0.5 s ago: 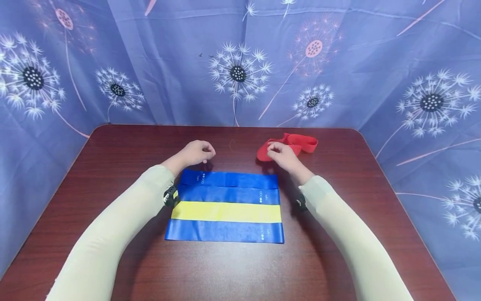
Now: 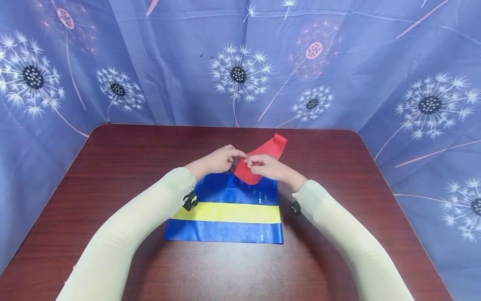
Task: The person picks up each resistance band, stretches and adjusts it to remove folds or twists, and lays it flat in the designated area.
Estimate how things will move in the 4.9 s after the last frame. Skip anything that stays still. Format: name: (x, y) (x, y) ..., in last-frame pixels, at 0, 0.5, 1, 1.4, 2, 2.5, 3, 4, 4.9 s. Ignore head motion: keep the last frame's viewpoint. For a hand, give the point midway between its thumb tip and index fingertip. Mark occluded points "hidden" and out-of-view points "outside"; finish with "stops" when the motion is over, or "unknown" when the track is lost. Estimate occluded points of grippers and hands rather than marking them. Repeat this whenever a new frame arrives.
red resistance band: (262, 157) (252, 163) (245, 164) (242, 159) (238, 159) (236, 158) (233, 156) (231, 160) (231, 162)
left hand: (241, 161) (233, 164) (216, 162) (205, 156) (199, 153) (197, 152) (192, 150) (191, 154) (191, 155)
right hand: (254, 170) (268, 171) (280, 172) (285, 166) (282, 157) (281, 154) (280, 154) (277, 157) (278, 159)

